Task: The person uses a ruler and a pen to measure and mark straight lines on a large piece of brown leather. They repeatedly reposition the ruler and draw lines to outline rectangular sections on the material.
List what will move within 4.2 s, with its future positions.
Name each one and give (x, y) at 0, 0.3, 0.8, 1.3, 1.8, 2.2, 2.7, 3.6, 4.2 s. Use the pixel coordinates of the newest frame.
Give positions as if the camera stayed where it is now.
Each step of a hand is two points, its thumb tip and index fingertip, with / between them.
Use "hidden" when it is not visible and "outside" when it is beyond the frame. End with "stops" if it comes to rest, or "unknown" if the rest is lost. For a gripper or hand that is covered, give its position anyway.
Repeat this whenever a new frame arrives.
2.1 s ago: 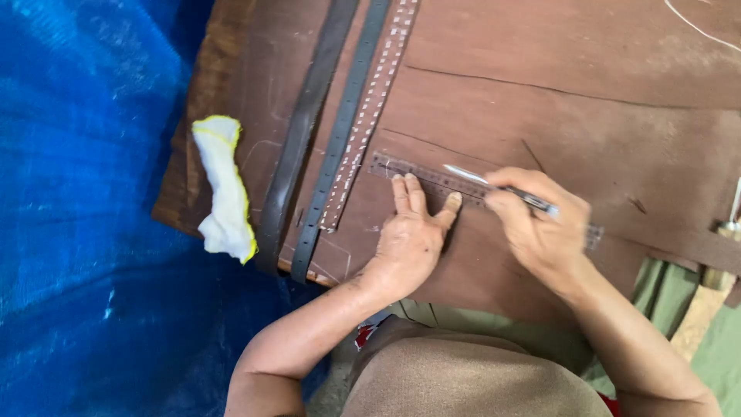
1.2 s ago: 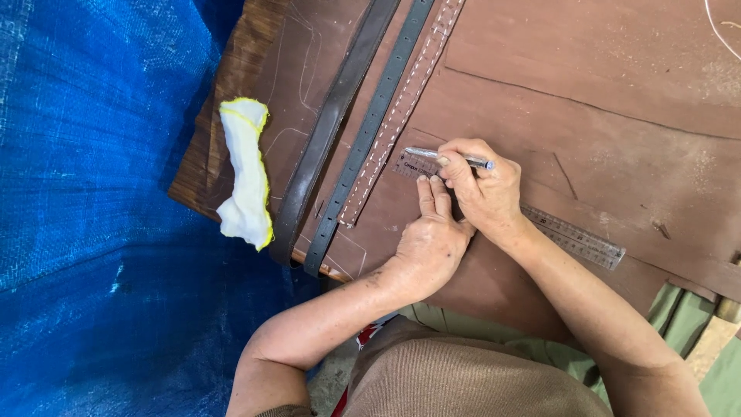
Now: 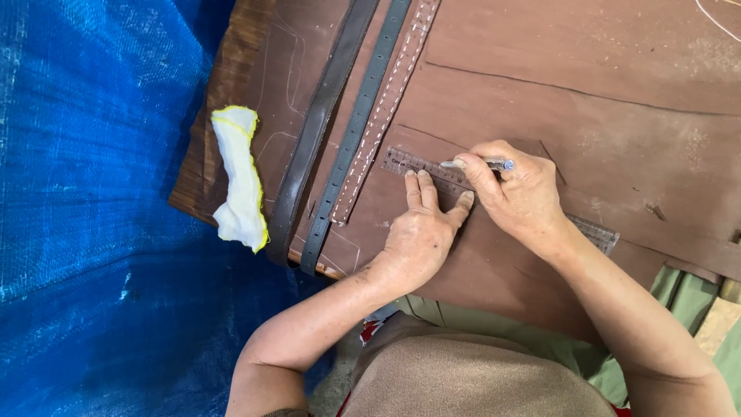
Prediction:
clear plastic ruler: (477, 190) (489, 195) (493, 198) (496, 199) (496, 200) (497, 199) (492, 197) (509, 213) (499, 221)
silver pen: (478, 164) (504, 175) (552, 192) (608, 211) (663, 232) (688, 245) (582, 233) (587, 251) (603, 270)
left hand: (443, 223)/(466, 202) (441, 223)/(467, 201) (440, 222)/(467, 200) (410, 221)/(467, 194) (408, 223)/(466, 195) (408, 221)/(466, 194) (442, 208)/(454, 184) (417, 142)/(405, 123) (417, 145)/(415, 140)
right hand: (459, 152)/(464, 160) (483, 162)/(488, 171) (535, 176)/(537, 189) (598, 201)/(594, 209) (657, 220)/(657, 222) (682, 233)/(681, 235) (569, 250)/(584, 225) (565, 271)/(582, 240) (579, 280)/(584, 261)

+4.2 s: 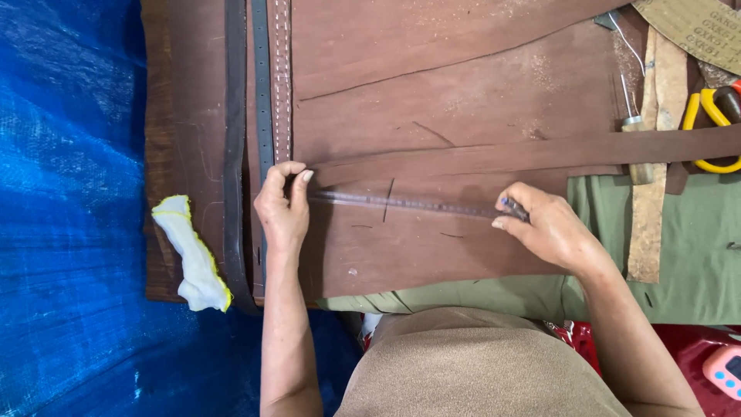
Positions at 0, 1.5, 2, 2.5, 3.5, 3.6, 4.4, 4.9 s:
clear plastic ruler: (415, 204) (439, 228) (442, 211) (437, 211) (434, 198) stops
silver pen: (515, 208) (579, 226) (554, 220) (548, 221) (548, 213) stops
plain brown leather strip: (538, 154) (420, 172) stops
left hand: (307, 172)/(302, 169) (347, 245)/(337, 204) (350, 214)/(340, 197) (336, 210)/(331, 202) (340, 201)/(333, 194) (340, 200)/(334, 192) (343, 200)/(335, 191) (350, 201)/(342, 187)
right hand: (499, 226)/(499, 208) (545, 230)/(539, 223) (531, 245)/(531, 204) (528, 238)/(532, 200) (529, 224)/(528, 191) stops

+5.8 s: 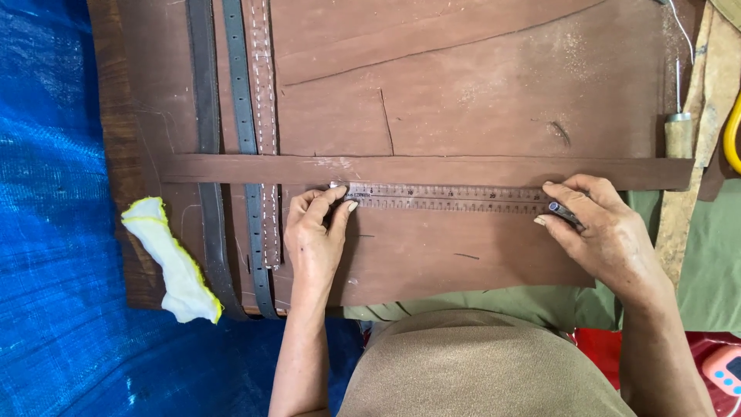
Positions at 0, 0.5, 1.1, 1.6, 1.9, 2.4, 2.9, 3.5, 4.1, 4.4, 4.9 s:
silver pen: (565, 215) (562, 211) (564, 210) (564, 213) (560, 214) (560, 217) (563, 215) (568, 211) (563, 204) (562, 202) (563, 198)
left hand: (351, 206)/(340, 188) (352, 206)/(340, 187) (352, 205)/(340, 187) (351, 204)/(336, 192) (352, 203)/(335, 193) (352, 204)/(330, 181) (351, 204)/(335, 191) (351, 206)/(317, 198) (349, 205)/(328, 193) (351, 205)/(331, 190) (351, 205)/(331, 187)
right hand: (546, 220)/(551, 187) (545, 219)/(549, 183) (544, 216)/(550, 182) (546, 218)/(551, 191) (544, 215)/(547, 191) (545, 215)/(550, 197) (557, 208)/(550, 196) (557, 209)/(550, 193) (548, 206)/(546, 182) (548, 204)/(545, 180) (550, 200)/(544, 178)

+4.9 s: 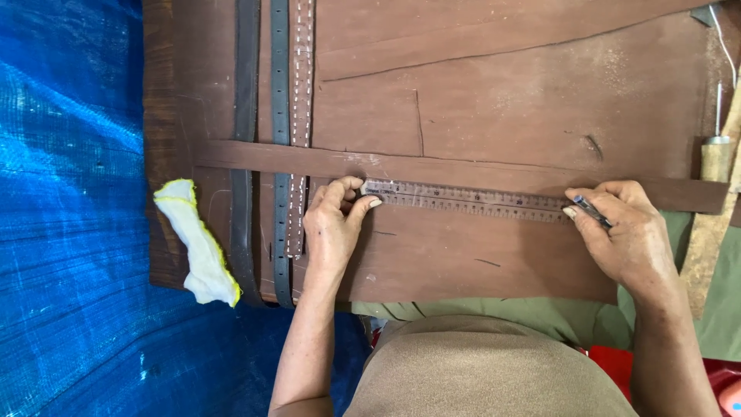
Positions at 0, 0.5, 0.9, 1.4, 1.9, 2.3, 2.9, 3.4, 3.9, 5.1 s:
clear plastic ruler: (469, 200) (468, 199) (468, 199) (468, 200) (471, 200) (470, 200) (468, 200) (475, 200) (483, 203) (485, 202)
silver pen: (591, 211) (589, 207) (586, 208) (587, 211) (583, 212) (574, 211) (569, 214) (572, 218) (672, 267) (640, 270)
left hand: (377, 201)/(359, 181) (375, 199)/(360, 181) (375, 200)/(361, 179) (374, 198)/(359, 181) (375, 198)/(359, 181) (376, 198)/(359, 181) (400, 212)/(399, 195) (481, 253)/(473, 205) stops
right hand: (577, 212)/(572, 190) (573, 208)/(571, 190) (573, 207)/(571, 195) (574, 208)/(569, 198) (574, 208)/(574, 200) (552, 224)/(566, 196) (551, 223)/(559, 198) (555, 228)/(562, 200) (640, 231)/(633, 220) (615, 233)/(612, 227)

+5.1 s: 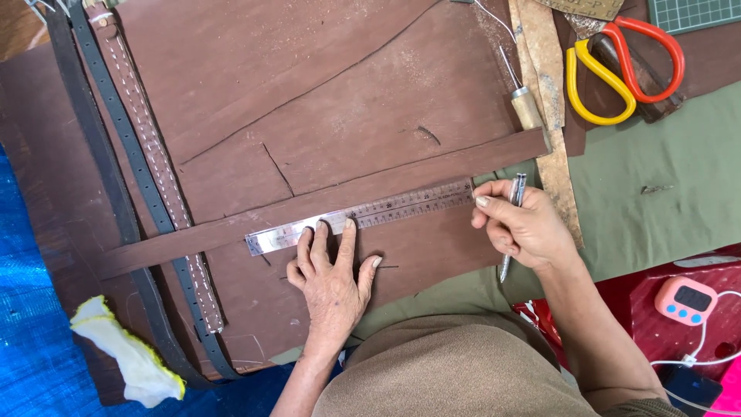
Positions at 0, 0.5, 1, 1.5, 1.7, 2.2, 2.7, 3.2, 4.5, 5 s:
silver pen: (512, 225) (513, 225) (508, 225) (444, 222) (404, 204) (402, 194) stops
left hand: (377, 258)/(352, 223) (378, 258)/(352, 223) (378, 258)/(353, 224) (376, 255)/(346, 224) (375, 256)/(344, 222) (354, 264)/(317, 232) (293, 256)/(269, 240) (292, 258)/(268, 244) (288, 260)/(267, 249) (365, 259)/(337, 228)
right hand: (479, 200)/(477, 195) (481, 200)/(476, 190) (477, 200)/(476, 186) (410, 219)/(407, 210) (386, 213)/(400, 202) (385, 208)/(416, 203) stops

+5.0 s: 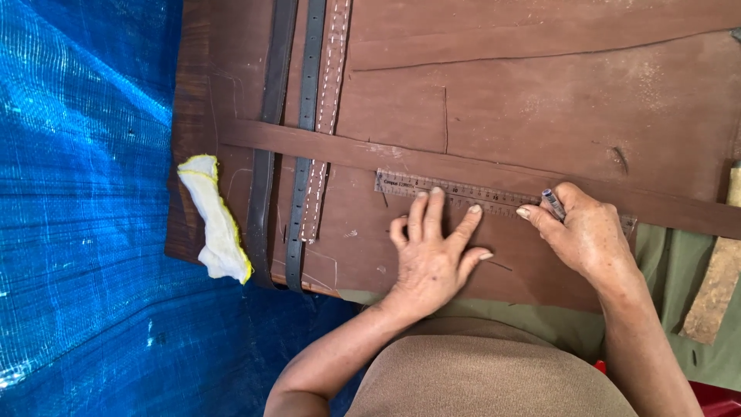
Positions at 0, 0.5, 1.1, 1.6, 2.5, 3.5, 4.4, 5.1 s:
silver pen: (553, 205) (551, 206) (551, 205) (493, 184) (417, 170) (530, 190) (692, 213) (683, 226)
left hand: (490, 251)/(477, 209) (512, 260)/(501, 212) (510, 267)/(501, 214) (510, 264)/(501, 215) (503, 261)/(488, 226) (505, 264)/(502, 218) (516, 260)/(505, 216) (508, 258)/(500, 222)
right hand: (525, 209)/(559, 226) (526, 209)/(559, 225) (528, 211)/(551, 228) (483, 185)/(483, 174) (404, 163)/(404, 167) (509, 179)/(511, 185) (676, 199)/(675, 212) (656, 224)/(660, 218)

